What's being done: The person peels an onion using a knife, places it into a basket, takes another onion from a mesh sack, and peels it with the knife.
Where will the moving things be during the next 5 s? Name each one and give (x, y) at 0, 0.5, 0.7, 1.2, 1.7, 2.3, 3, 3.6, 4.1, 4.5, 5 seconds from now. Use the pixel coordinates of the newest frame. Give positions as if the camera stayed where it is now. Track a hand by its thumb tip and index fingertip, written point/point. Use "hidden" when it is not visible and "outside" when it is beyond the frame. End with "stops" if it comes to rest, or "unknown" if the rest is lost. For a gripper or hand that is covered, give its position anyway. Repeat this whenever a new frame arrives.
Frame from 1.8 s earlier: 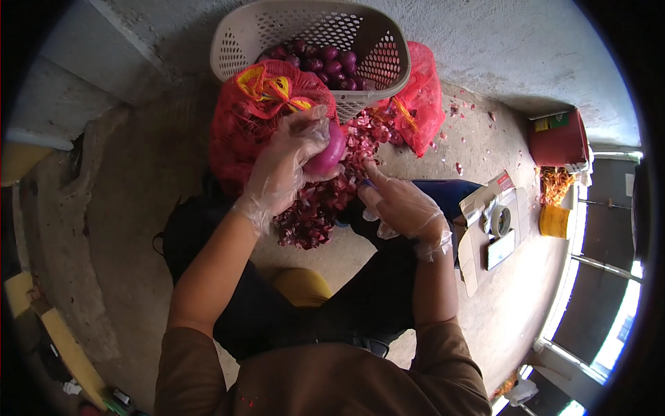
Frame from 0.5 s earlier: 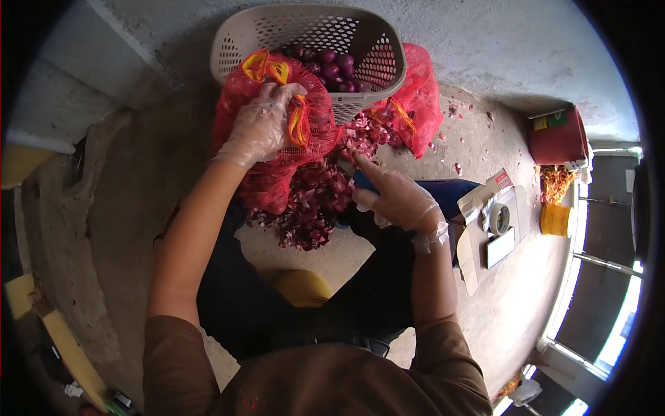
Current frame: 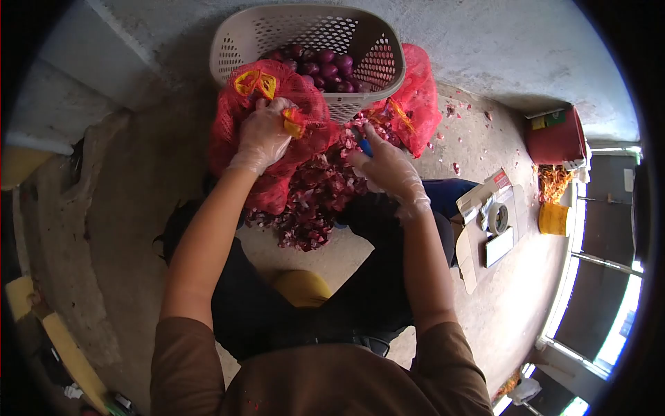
large red onion: hidden hidden hidden hidden hidden (243, 111) (320, 158) (321, 161) (326, 161) (323, 156) (319, 149)
red mesh onion sack with yellow drawstring: (274, 127) (260, 132) (259, 129) (267, 125) (264, 128) (269, 139) (257, 126) stops
small blue-handled knife: (363, 142) (350, 140) (350, 142) (350, 145) (349, 146) (359, 142) (347, 162) (346, 161) (371, 148) (394, 129) (356, 171)
left hand: (284, 127)/(286, 113) (251, 97)/(248, 93) (259, 84)/(260, 78) (267, 116)/(262, 95) (269, 123)/(255, 101) (224, 104)/(247, 79) (310, 133)/(326, 121) (298, 125)/(323, 129) (311, 136)/(343, 122) (305, 142)/(329, 125) (310, 133)/(327, 113)
right hand: (354, 157)/(372, 125) (338, 154)/(357, 120) (339, 155)/(357, 120) (342, 159)/(359, 124) (344, 161)/(358, 124) (354, 155)/(372, 124) (345, 178)/(361, 123) (338, 177)/(340, 137) (362, 164)/(365, 125) (387, 144)/(388, 118) (359, 184)/(366, 136)

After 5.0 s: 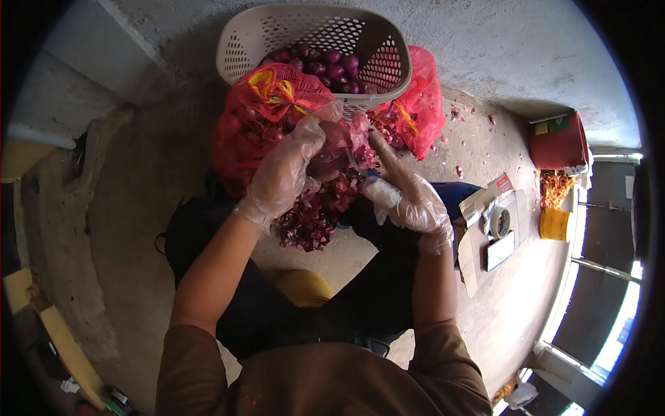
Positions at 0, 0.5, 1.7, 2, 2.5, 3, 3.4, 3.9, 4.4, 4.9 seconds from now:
small blue-handled knife: (364, 172) (370, 169) (355, 168) (349, 168) (348, 163) (367, 151) (399, 135) (366, 165) (366, 177) (355, 166)
left hand: (319, 133)/(336, 113) (333, 151)/(341, 112) (342, 175)/(325, 115) (330, 169)/(321, 117) (326, 145)/(337, 121) (319, 137)/(345, 119) (304, 153)/(335, 116) (305, 126)/(322, 104) (318, 144)/(320, 109) (325, 167)/(322, 107)
right hand: (366, 185)/(374, 137) (368, 179)/(368, 143) (361, 183)/(350, 135) (345, 186)/(343, 141) (343, 176)/(350, 133) (361, 165)/(363, 131) (394, 145)/(395, 117) (368, 175)/(384, 140) (362, 195)/(364, 135) (354, 180)/(348, 133)

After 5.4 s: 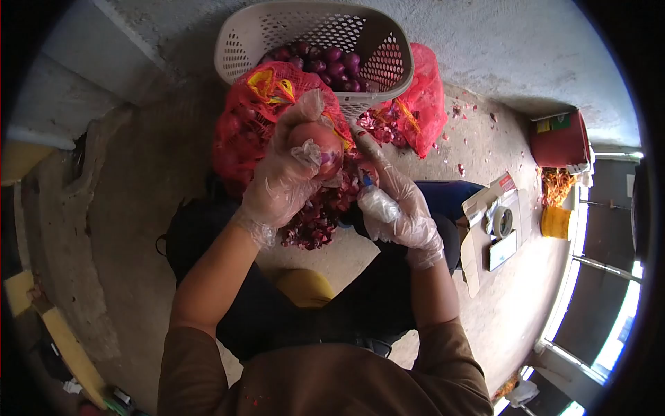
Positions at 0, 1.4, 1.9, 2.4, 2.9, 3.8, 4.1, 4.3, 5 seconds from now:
small blue-handled knife: (366, 179) (353, 172) (364, 179) (357, 185) (368, 181) (357, 177) (357, 185) (353, 186) (370, 167)
left hand: (313, 171)/(312, 101) (319, 166)/(317, 111) (292, 128)/(315, 103) (315, 151)/(326, 109) (277, 129)/(295, 113) (278, 117)/(332, 112) (276, 120)/(333, 112) (278, 120)/(337, 113) (269, 124)/(333, 114)
right hand: (360, 198)/(360, 137) (355, 195)/(347, 146) (355, 198)/(361, 132) (357, 204)/(350, 146) (365, 198)/(357, 145) (355, 196)/(349, 146) (352, 206)/(348, 151) (349, 209)/(344, 155) (365, 188)/(358, 143)

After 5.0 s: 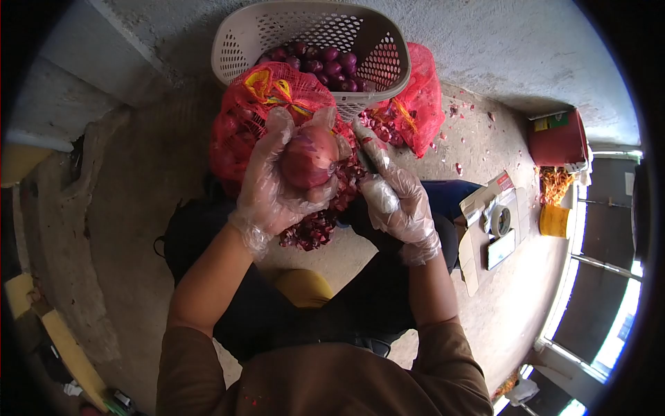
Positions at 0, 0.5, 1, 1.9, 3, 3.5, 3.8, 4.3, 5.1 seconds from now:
small blue-handled knife: (367, 166) (358, 180) (365, 180) (380, 170) (347, 174) (368, 161) (353, 181) (352, 182) (363, 178)
left hand: (265, 124)/(329, 114) (303, 144)/(323, 110) (330, 173)/(331, 109) (313, 166)/(328, 106) (311, 171)/(311, 100) (308, 170)/(309, 102) (318, 171)/(313, 104) (324, 177)/(317, 105) (323, 187)/(309, 102)
right hand: (361, 188)/(354, 142) (351, 201)/(355, 141) (357, 201)/(352, 147) (367, 185)/(371, 129) (346, 197)/(345, 146) (358, 185)/(361, 137) (347, 198)/(353, 134) (349, 200)/(348, 144) (358, 194)/(364, 129)

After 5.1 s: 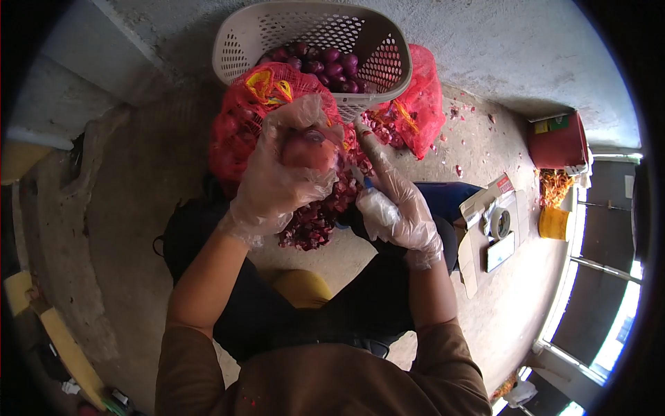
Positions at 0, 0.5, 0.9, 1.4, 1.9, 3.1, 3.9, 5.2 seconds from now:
large red onion: (310, 152) (314, 151) (312, 150) (314, 149) (317, 146) (315, 141) (326, 151) (317, 158)
small blue-handled knife: (364, 180) (357, 181) (356, 175) (351, 169) (388, 144) (368, 171) (365, 163) (355, 182)
left hand: (323, 189)/(311, 103) (315, 165)/(307, 103) (311, 163)/(301, 104) (336, 170)/(312, 108) (324, 165)/(315, 92) (298, 133)/(319, 100) (325, 156)/(328, 104) (307, 147)/(326, 124)
right hand: (359, 196)/(366, 131) (352, 200)/(352, 141) (350, 197)/(351, 140) (349, 182)/(352, 134) (381, 157)/(388, 120) (359, 193)/(370, 133) (360, 187)/(361, 139) (355, 205)/(351, 153)

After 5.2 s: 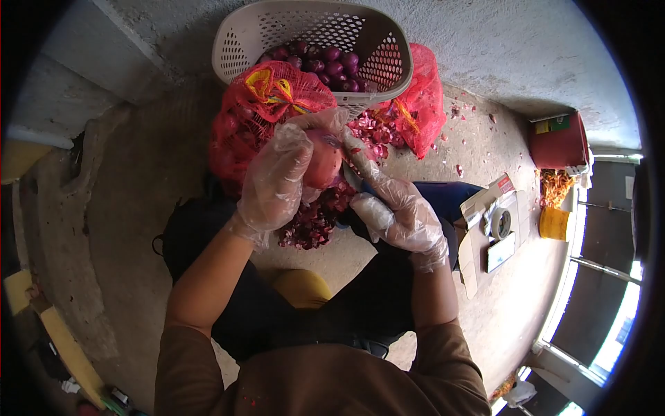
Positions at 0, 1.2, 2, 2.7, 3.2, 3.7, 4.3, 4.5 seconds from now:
small blue-handled knife: (355, 182) (352, 180) (376, 166) (360, 169) (387, 153) (362, 181) (384, 158) (389, 156)
left hand: (306, 147)/(326, 124) (296, 137)/(327, 129) (294, 129)/(324, 107) (334, 179)/(329, 109) (340, 176)/(328, 97) (346, 192)/(334, 110) (328, 175)/(325, 113) (323, 179)/(337, 120)
right hand: (355, 206)/(351, 153) (350, 201)/(345, 151) (365, 189)/(366, 129) (360, 189)/(355, 144) (379, 176)/(381, 131) (363, 203)/(359, 144) (373, 178)/(369, 139) (375, 178)/(370, 140)

